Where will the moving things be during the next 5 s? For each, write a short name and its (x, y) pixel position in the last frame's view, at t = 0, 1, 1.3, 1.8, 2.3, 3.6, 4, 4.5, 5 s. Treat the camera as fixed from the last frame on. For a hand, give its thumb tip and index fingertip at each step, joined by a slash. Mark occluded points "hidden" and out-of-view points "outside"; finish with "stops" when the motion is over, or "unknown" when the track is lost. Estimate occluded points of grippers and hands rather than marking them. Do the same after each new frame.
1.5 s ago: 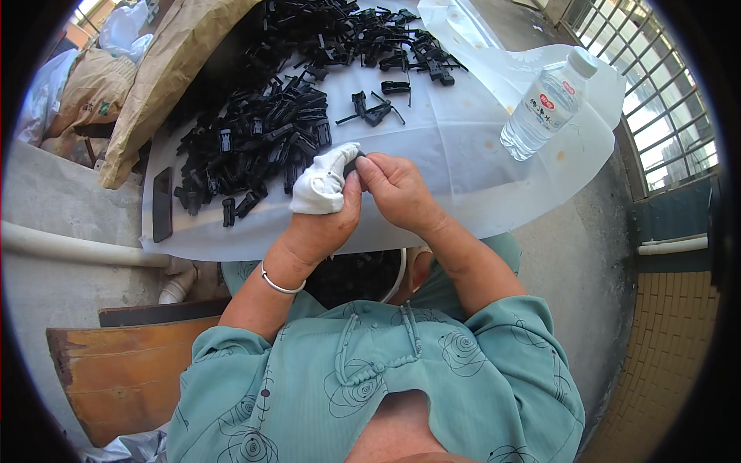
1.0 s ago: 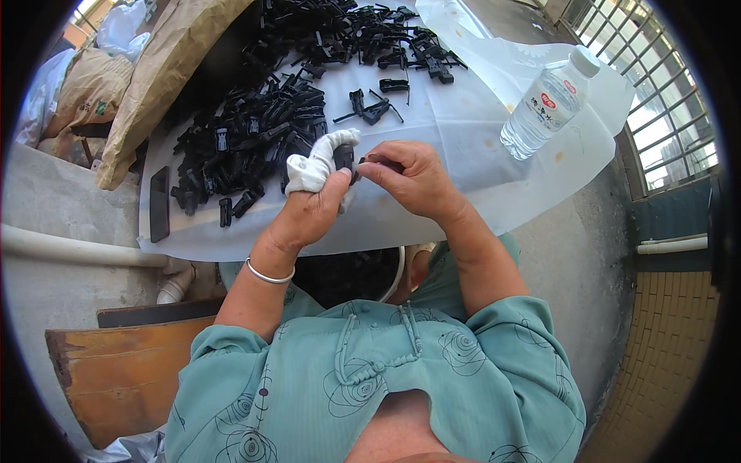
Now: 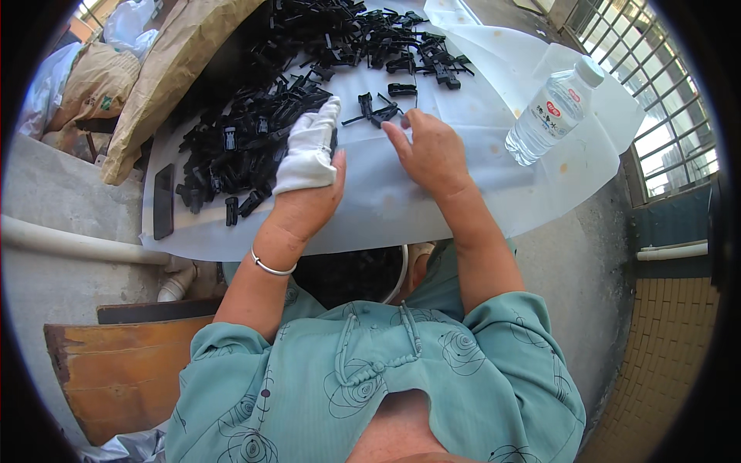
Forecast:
black plastic clip: (333, 139) (348, 129) (348, 129) (348, 129) (348, 129) hidden hidden hidden hidden
black plastic clip: (384, 113) (362, 156) (357, 163) (337, 152) (349, 162) hidden hidden hidden hidden
black plastic clip: (366, 104) (366, 104) (366, 104) (366, 104) (366, 104) (361, 143) (354, 156) (332, 143) (346, 154)
left hand: (338, 152)/(338, 115) (367, 174)/(367, 155) (361, 172)/(360, 152) (344, 158)/(349, 138) (358, 172)/(365, 153) (357, 155)/(360, 139) (360, 166)/(361, 145) (343, 151)/(339, 127) (355, 165)/(363, 144)
right hand: (381, 133)/(393, 141) (375, 155)/(382, 169) (365, 160)/(369, 175) (374, 173)/(374, 166) (368, 162)/(376, 171) (362, 154)/(373, 156) (364, 152)/(367, 169) (366, 160)/(366, 163) (361, 159)/(368, 166)

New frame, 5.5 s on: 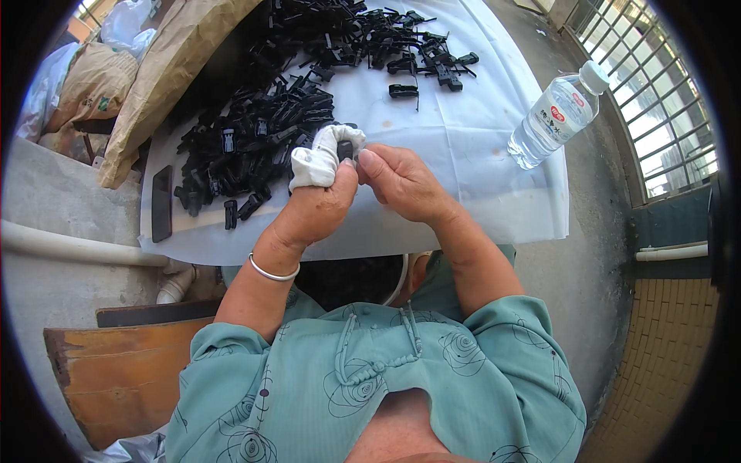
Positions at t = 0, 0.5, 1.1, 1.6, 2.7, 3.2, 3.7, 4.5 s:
black plastic clip: (403, 90) (403, 90) (394, 210) (369, 148) (335, 144) (350, 157) hidden hidden
bunch of black plastic clips: (437, 60) (437, 60) (437, 60) (437, 60) (437, 60) (437, 60) (437, 60) (427, 85)
left hand: (351, 164)/(358, 142) (325, 148)/(322, 105) (374, 213)/(391, 199) (364, 152)/(366, 135) (342, 151)/(342, 127) (358, 169)/(365, 149) (325, 144)/(329, 106) (430, 85)/(425, 77)
right hand: (361, 155)/(364, 178) (405, 107)/(417, 117) (386, 167)/(395, 172) (355, 185)/(360, 173) (375, 169)/(374, 165) (373, 158)/(378, 169) (370, 151)/(380, 168) (372, 176)/(383, 178)

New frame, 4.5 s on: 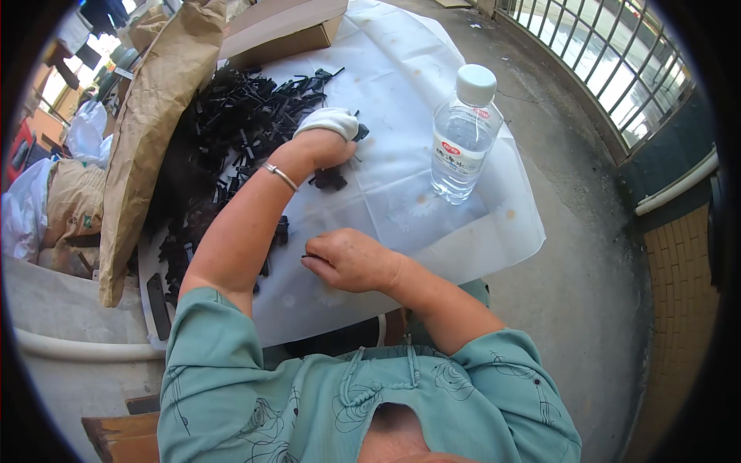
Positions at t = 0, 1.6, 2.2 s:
bunch of black plastic clips: (346, 145) (286, 186) (286, 186)
left hand: (351, 142)/(345, 134) (289, 277)/(284, 255) (292, 273)/(282, 253)
right hand: (307, 261)/(319, 258) (290, 259)/(304, 260) (282, 264)/(295, 273)

